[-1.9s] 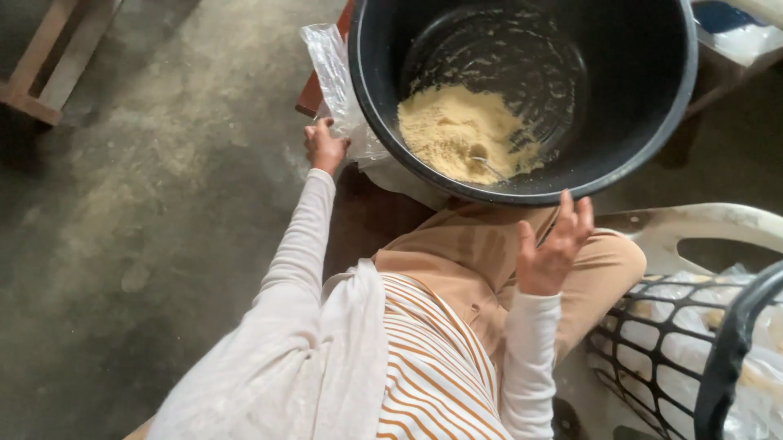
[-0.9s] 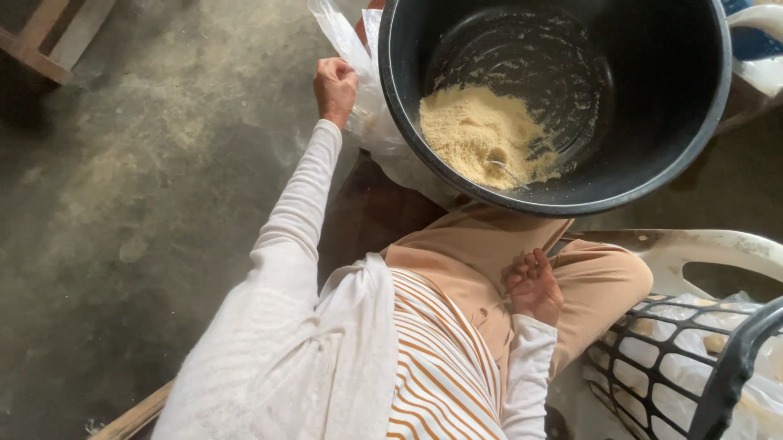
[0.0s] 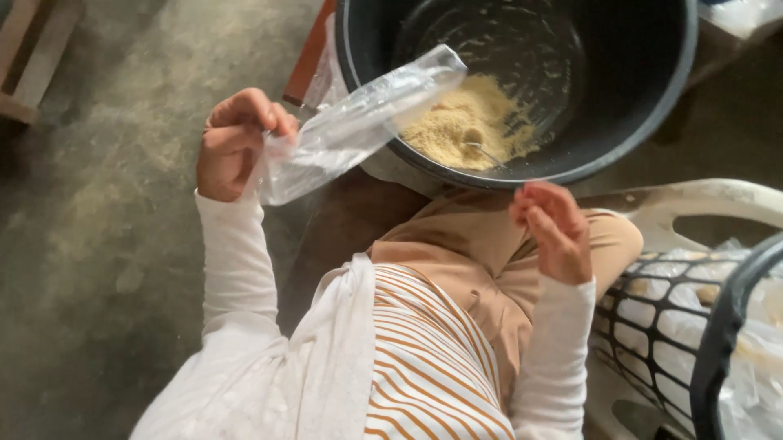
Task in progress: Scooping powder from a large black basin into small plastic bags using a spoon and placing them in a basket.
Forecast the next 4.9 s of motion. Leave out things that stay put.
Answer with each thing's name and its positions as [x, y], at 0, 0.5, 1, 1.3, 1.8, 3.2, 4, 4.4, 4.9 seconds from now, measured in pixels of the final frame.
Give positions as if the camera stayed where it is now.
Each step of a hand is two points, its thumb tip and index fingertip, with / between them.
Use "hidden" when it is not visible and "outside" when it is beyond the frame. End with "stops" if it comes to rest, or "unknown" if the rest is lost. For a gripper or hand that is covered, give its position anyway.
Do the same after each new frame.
small clear plastic bag: [358, 125] [420, 195] [430, 189] [478, 213] [484, 219] [441, 22] [424, 50] [428, 57] [417, 60]
metal spoon: [482, 150] [482, 150] [482, 150] [482, 150] [482, 150] [485, 149] [477, 118] [481, 137] [487, 111]
left hand: [266, 145]/[270, 124] [335, 153]/[350, 135] [332, 121]/[342, 95] [485, 251]/[483, 181] [479, 230]/[480, 193] [364, 11]/[365, 22] [416, 87]/[442, 69] [430, 97]/[453, 86] [428, 106]/[453, 77]
right hand: [537, 212]/[539, 183] [513, 205]/[505, 182] [489, 217]/[491, 200] [476, 211]/[485, 195] [478, 210]/[486, 199] [498, 160]/[501, 158] [498, 115]/[493, 114] [505, 134]/[498, 131] [523, 111]/[515, 109]

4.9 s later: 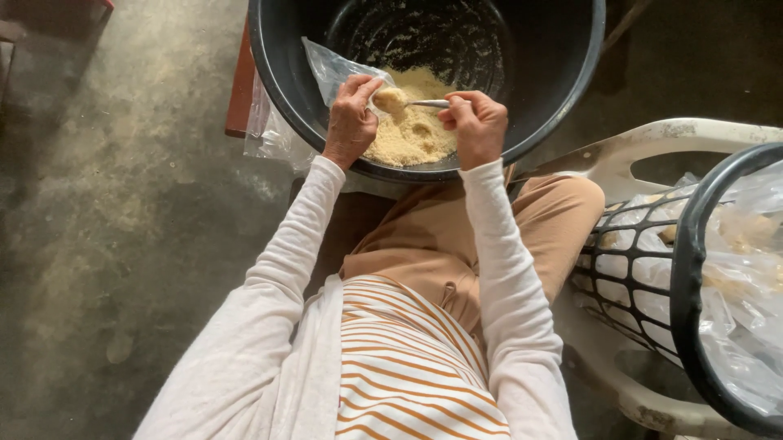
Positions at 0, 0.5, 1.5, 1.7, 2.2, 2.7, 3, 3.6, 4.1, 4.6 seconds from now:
small clear plastic bag: [334, 70] [322, 75] [343, 78] [342, 78] [335, 81] [340, 79] [348, 85] [371, 94] [345, 82] [345, 83]
metal spoon: [422, 103] [378, 98] [423, 138] [431, 128] [396, 98] [449, 93] [432, 131] [445, 128] [435, 104] [383, 103]
left hand: [362, 111]/[379, 78] [352, 106]/[362, 72] [356, 104]/[372, 81] [356, 105]/[373, 80] [358, 107]/[368, 74] [353, 103]/[362, 70] [353, 105]/[365, 74] [362, 104]/[377, 75] [359, 108]/[370, 71] [356, 105]/[361, 70]
right hand: [451, 97]/[443, 97] [392, 108]/[392, 99] [439, 125]/[433, 129] [462, 115]/[455, 117] [412, 91]/[406, 91] [473, 88]/[465, 90] [440, 120]/[442, 127] [469, 116]/[460, 120] [470, 97]/[461, 99] [395, 108]/[393, 101]

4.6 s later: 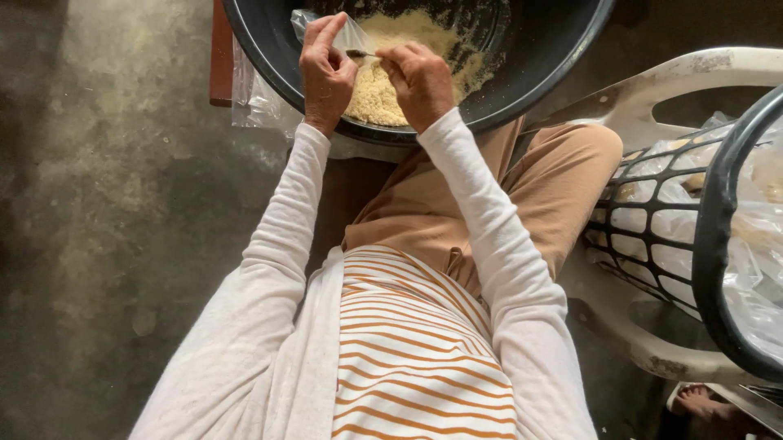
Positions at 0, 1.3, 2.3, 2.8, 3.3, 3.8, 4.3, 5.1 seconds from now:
small clear plastic bag: [327, 32] [335, 30] [337, 31] [335, 30] [338, 31] [333, 33] [330, 31] outside
metal spoon: [371, 54] [429, 57] [463, 43] [473, 51] [453, 82] [452, 57] [378, 48] [448, 34]
left hand: [342, 58]/[344, 14] [341, 60]/[338, 16] [341, 61]/[341, 16] [341, 60]/[341, 18] [344, 61]/[346, 19] [346, 63]/[350, 19] [346, 62]/[350, 19] outside
right hand: [385, 59]/[383, 50] [438, 56]/[437, 57] [474, 38]/[470, 38] [488, 40]/[485, 45] [460, 72]/[454, 79] [494, 42]/[481, 47] [396, 39]/[389, 43] [493, 26]/[489, 28]

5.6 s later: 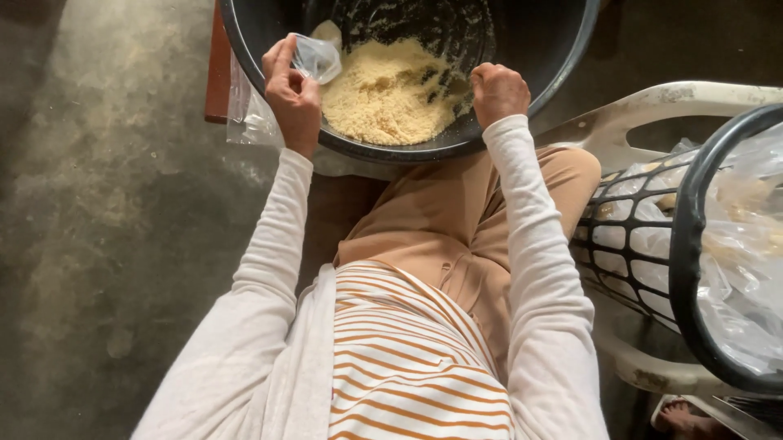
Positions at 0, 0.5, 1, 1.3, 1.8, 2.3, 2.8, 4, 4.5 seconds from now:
small clear plastic bag: [318, 54] [317, 53] [317, 56] [319, 55] [318, 57] [320, 57] [343, 54] [332, 55] [333, 44]
metal spoon: [462, 83] [441, 62] [419, 61] [449, 37] [450, 66] [413, 64] [441, 87] [384, 68] [420, 54]
left hand: [305, 82]/[293, 36] [301, 81]/[291, 38] [302, 82]/[293, 39] [304, 83]/[295, 39] [301, 83]/[295, 40] [303, 82]/[297, 40] [335, 75]/[336, 33] [345, 88]/[350, 44] [322, 55]/[318, 12]
right hand: [476, 75]/[475, 75] [459, 53]/[453, 58] [432, 68]/[425, 63] [469, 40]/[463, 36] [464, 62]/[456, 58] [433, 70]/[423, 61] [458, 87]/[449, 81] [406, 59]/[400, 61] [461, 68]/[460, 62]

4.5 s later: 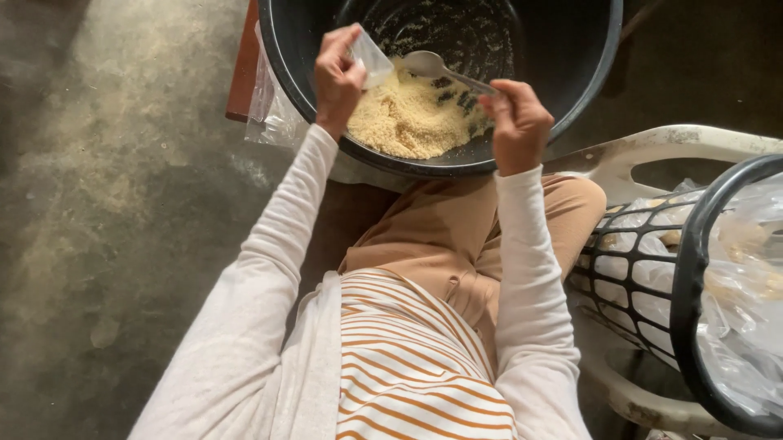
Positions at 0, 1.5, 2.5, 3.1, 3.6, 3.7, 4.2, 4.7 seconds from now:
small clear plastic bag: [367, 56] [351, 44] [364, 34] [365, 33] [370, 34] stops
metal spoon: [453, 75] [477, 105] [446, 90] [468, 74] [461, 88] [475, 83] [469, 101] [480, 91]
left hand: [355, 66]/[357, 26] [329, 66]/[327, 25] [337, 63]/[333, 22] [342, 66]/[337, 24] [344, 68]/[342, 29] stops
right hand: [491, 91]/[490, 86] [496, 118]/[492, 115] [470, 99]/[463, 90] [497, 88]/[486, 78] [485, 98]/[472, 91] [502, 96]/[489, 84] [501, 107]/[487, 99] [502, 102]/[493, 89]

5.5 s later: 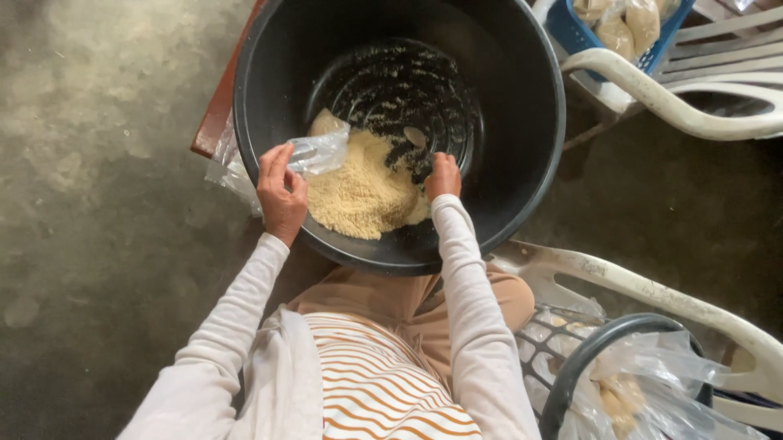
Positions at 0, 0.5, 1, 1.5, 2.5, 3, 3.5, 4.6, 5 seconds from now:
small clear plastic bag: [319, 149] [321, 152] [327, 142] [305, 110] [354, 127] [349, 140] [353, 139] [337, 116] [344, 145]
metal spoon: [421, 144] [443, 182] [452, 181] [441, 200] [429, 171] [427, 182] [420, 200] [442, 197] [423, 193]
left hand: [293, 176]/[294, 146] [293, 177]/[294, 146] [311, 163]/[313, 119] [285, 113]/[294, 66] [336, 149]/[359, 106] [341, 167]/[362, 145] [362, 166]/[383, 152] [325, 129]/[343, 91] [328, 162]/[346, 121]
right hand: [436, 176]/[433, 162] [458, 205]/[455, 186] [452, 190]/[457, 184] [455, 197]/[451, 199] [440, 166]/[437, 166] [440, 182]/[438, 181] [441, 199]/[438, 198] [461, 197]/[457, 195] [438, 195]/[435, 192]

